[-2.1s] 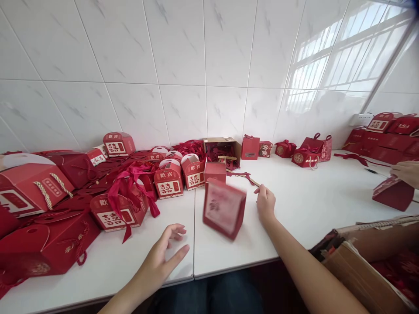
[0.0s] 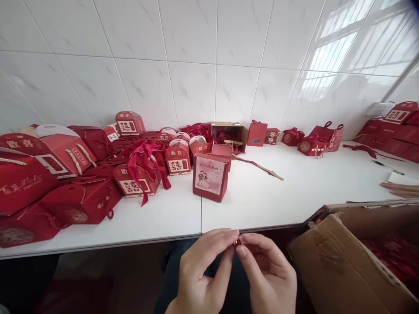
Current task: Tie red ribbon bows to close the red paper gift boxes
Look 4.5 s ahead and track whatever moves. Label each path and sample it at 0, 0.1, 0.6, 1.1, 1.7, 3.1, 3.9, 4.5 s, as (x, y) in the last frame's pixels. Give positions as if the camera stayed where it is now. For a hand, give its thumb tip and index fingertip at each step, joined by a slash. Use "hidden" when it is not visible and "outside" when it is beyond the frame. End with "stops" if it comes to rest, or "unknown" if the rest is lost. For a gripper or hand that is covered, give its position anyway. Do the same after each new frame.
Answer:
red gift box with pink wedding picture: (211, 177) (211, 177) (211, 177) (211, 177) (211, 177) (212, 182) (217, 203) (220, 212)
short red handle strap with brass stud: (237, 242) (240, 238) (228, 250) (214, 289) (192, 294) (218, 242) (224, 210) (213, 213)
left hand: (229, 251)/(242, 237) (232, 258)/(241, 240) (226, 247)/(220, 244) (217, 258)/(217, 246) (214, 257)/(217, 261) (206, 164)/(209, 159) (215, 183)/(212, 190) (214, 196)/(216, 196)
right hand: (237, 248)/(241, 241) (242, 251)/(243, 243) (232, 254)/(226, 242) (222, 262)/(222, 257) (218, 265)/(224, 264) (236, 246)/(235, 242) (244, 215)/(246, 216) (224, 206)/(223, 204)

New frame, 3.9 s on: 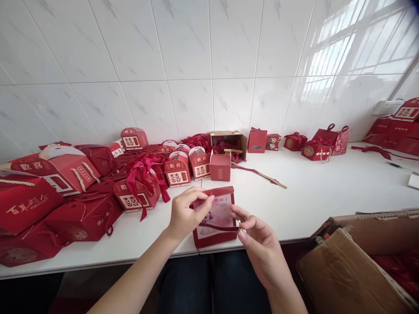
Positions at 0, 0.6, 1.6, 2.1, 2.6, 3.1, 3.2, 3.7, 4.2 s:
red gift box with pink wedding picture: (215, 218) (216, 228) (223, 239) (228, 235) (232, 234) (208, 260) (205, 266) (204, 268) (206, 265)
short red handle strap with brass stud: (218, 228) (207, 230) (218, 236) (221, 243) (215, 243) (159, 267) (167, 265) (175, 279) (172, 293)
left hand: (211, 197)/(208, 205) (209, 212)/(211, 212) (214, 231)/(219, 229) (211, 245)/(219, 243) (200, 246)/(195, 254) (133, 266)/(90, 259) (148, 262)/(130, 265) (184, 256)/(200, 252) (190, 279)/(204, 267)
right hand: (239, 233)/(242, 234) (219, 223)/(218, 221) (225, 239)/(224, 232) (227, 242)/(244, 215) (235, 239)/(246, 239) (208, 278)/(221, 282) (204, 286)/(219, 290) (201, 296)/(212, 300) (202, 286)/(209, 287)

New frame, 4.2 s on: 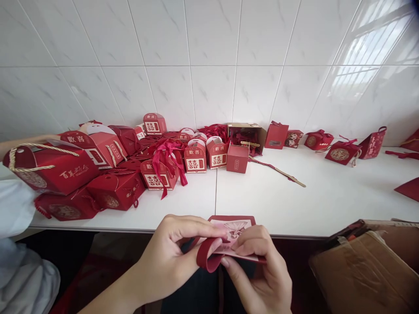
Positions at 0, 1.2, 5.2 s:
red gift box with pink wedding picture: (230, 240) (228, 236) (327, 151)
short red handle strap with brass stud: (204, 256) (208, 244) hidden
small red double-happiness gift box: (237, 159) (237, 159) (224, 169)
left hand: (219, 247)/(233, 239) (214, 256)/(223, 235) unknown
right hand: (229, 255)/(238, 256) (231, 255)/(242, 266) (235, 160)/(232, 163)

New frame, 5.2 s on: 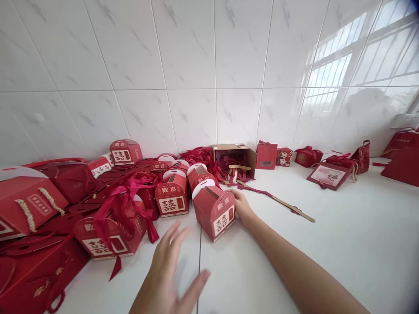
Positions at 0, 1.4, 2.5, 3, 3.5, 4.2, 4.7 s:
small red double-happiness gift box: (214, 210) (209, 241) (197, 256) (197, 256) (197, 256) (194, 260) (196, 275)
long red satin ribbon: hidden (340, 292) (217, 294) (261, 300) (228, 311) (237, 293) (237, 298)
right hand: (227, 196)/(224, 199) (345, 204)/(317, 187) (286, 196)/(255, 186) (254, 201)/(250, 193) (236, 226)/(234, 198) (215, 245)/(214, 220) (217, 256)/(213, 239)

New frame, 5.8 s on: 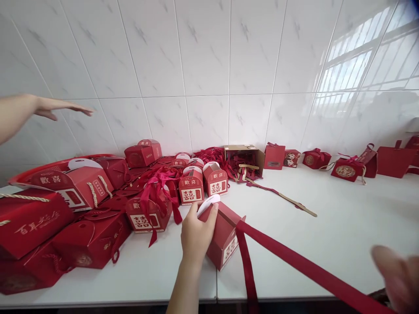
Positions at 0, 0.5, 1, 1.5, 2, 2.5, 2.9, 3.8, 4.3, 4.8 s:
small red double-happiness gift box: (221, 234) (221, 234) (226, 246) (234, 254) (237, 256) (237, 255) (238, 254) (232, 268) (232, 267) (232, 264)
long red satin ribbon: (241, 235) (243, 239) (245, 242) (252, 245) (253, 247) (253, 248) (229, 217) (229, 237) (230, 244) (230, 244)
left hand: (216, 205)/(210, 204) (213, 211)/(208, 203) (221, 214)/(211, 206) (220, 217)/(217, 212) (223, 225)/(219, 214) (221, 214)/(219, 226) (170, 227)/(167, 233) (214, 237)/(209, 250) (214, 249)/(203, 253) (211, 252)/(195, 256)

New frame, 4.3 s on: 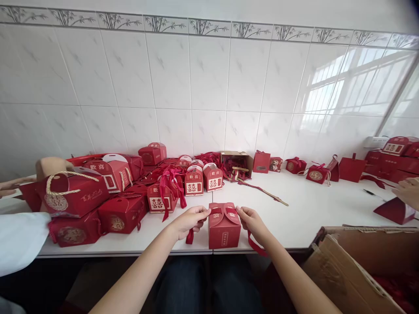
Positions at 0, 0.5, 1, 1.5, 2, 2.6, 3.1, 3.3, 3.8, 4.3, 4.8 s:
left hand: (214, 210)/(206, 217) (212, 214)/(200, 220) (209, 215)/(200, 222) (205, 210)/(200, 223) (191, 230)/(194, 229) (186, 207)/(187, 206) (195, 172)/(189, 172) (202, 162)/(198, 160) (207, 159)/(203, 158) (214, 156)/(212, 158) (224, 165)/(222, 167)
right hand: (236, 207)/(244, 219) (238, 210)/(246, 222) (239, 211)/(244, 222) (241, 209)/(246, 222) (255, 212)/(251, 222) (257, 201)/(252, 199) (247, 173)/(245, 174) (245, 163)/(243, 165) (254, 151)/(245, 158) (235, 156)/(237, 158) (226, 160)/(227, 171)

